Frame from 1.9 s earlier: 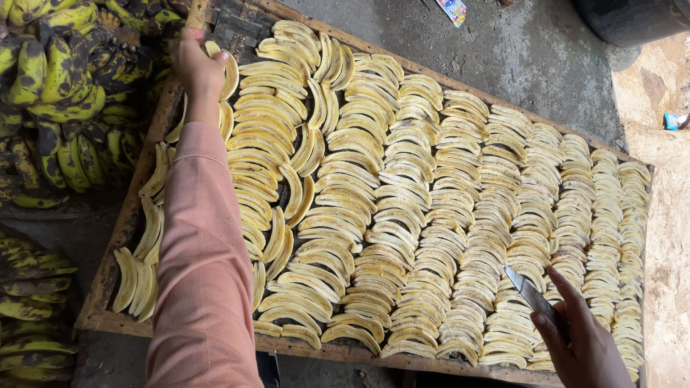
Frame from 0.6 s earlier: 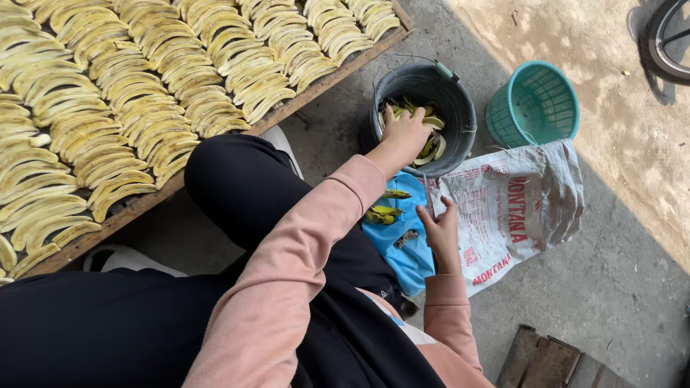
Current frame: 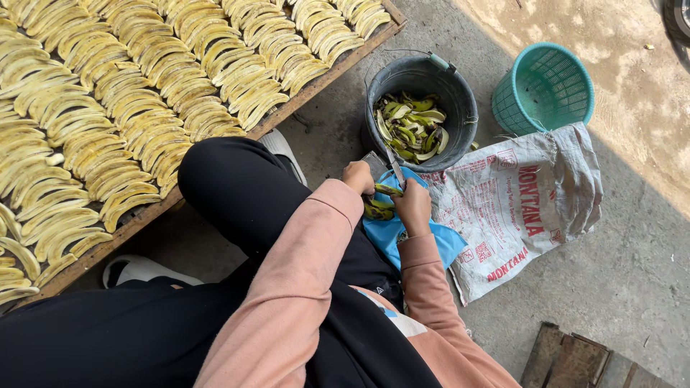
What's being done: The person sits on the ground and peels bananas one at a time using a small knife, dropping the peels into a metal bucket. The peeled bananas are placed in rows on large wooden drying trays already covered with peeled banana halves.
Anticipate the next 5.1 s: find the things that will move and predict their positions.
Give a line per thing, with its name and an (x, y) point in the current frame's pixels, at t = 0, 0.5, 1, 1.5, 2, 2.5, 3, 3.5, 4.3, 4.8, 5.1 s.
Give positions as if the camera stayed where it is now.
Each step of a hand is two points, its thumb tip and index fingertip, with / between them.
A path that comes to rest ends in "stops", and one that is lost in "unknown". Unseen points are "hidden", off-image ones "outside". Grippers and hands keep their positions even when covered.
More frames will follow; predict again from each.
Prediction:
small knife: (398, 175) (429, 154) (441, 145) (422, 112) (433, 120) (436, 91) (450, 98) (413, 65) (437, 97) (485, 46) (478, 92)
small banana: (386, 191) (405, 170) (423, 129) (394, 88) (410, 99) (385, 83) (352, 68) (386, 77) (369, 87) (407, 92) (414, 98)
left hand: (376, 192)/(363, 179) (376, 189)/(359, 164) (412, 133)/(415, 119) (407, 115)/(416, 103) (405, 107)/(411, 89) (385, 89)/(388, 78) (353, 73)/(356, 61) (398, 91)/(393, 73) (373, 81)/(368, 75) (401, 93)/(413, 87) (411, 107)/(412, 90)
right hand: (392, 194)/(404, 189) (419, 173)/(432, 175) (447, 127)/(439, 122) (425, 126)/(434, 100) (448, 100)/(420, 117) (413, 88)/(427, 74) (426, 91)/(424, 94) (391, 80)/(399, 69) (409, 103)/(419, 86) (474, 58)/(474, 61) (461, 81)/(461, 77)

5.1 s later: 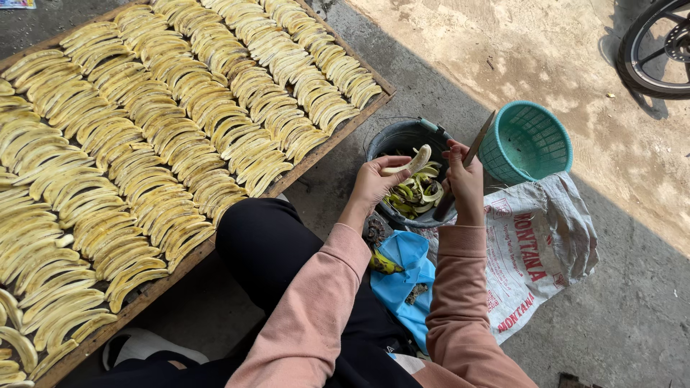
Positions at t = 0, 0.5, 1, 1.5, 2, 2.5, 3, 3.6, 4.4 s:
small knife: (470, 156) (412, 170) (468, 135) (465, 166) (462, 192) (358, 194) (356, 189) (265, 177) (79, 152)
small banana: (412, 164) (376, 155) (376, 161) (371, 163) (366, 166) (342, 160) (338, 153) (357, 174) (85, 163)
left hand: (410, 172)/(408, 155) (370, 145)/(378, 133) (365, 144)/(376, 130) (365, 149)/(366, 135) (356, 151)/(360, 140) (322, 146)/(336, 134) (320, 140)/(334, 134) (335, 147)/(352, 148) (24, 141)/(46, 124)
right hand: (454, 147)/(452, 143) (384, 177)/(388, 164) (440, 146)/(443, 139) (425, 197)/(427, 181) (441, 189)/(447, 194) (368, 205)/(365, 177) (369, 201)/(361, 175) (369, 187)/(364, 155) (94, 166)/(40, 109)

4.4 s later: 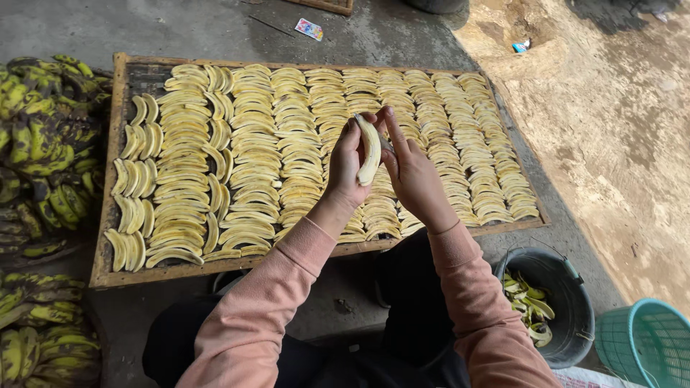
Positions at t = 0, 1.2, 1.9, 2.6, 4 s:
small knife: (385, 142) (367, 120) (364, 132) (360, 136) (358, 142)
small banana: (370, 149) hidden (141, 104) (128, 106) (140, 113)
left hand: (354, 120)/(373, 118) (139, 114)/(144, 118) (152, 115)/(126, 104) (126, 110)/(122, 110) (150, 116)/(125, 105)
right hand: (382, 154)/(392, 110) (372, 130)/(382, 94) (368, 139)/(378, 103) (364, 143)/(373, 108) (363, 147)/(370, 115)

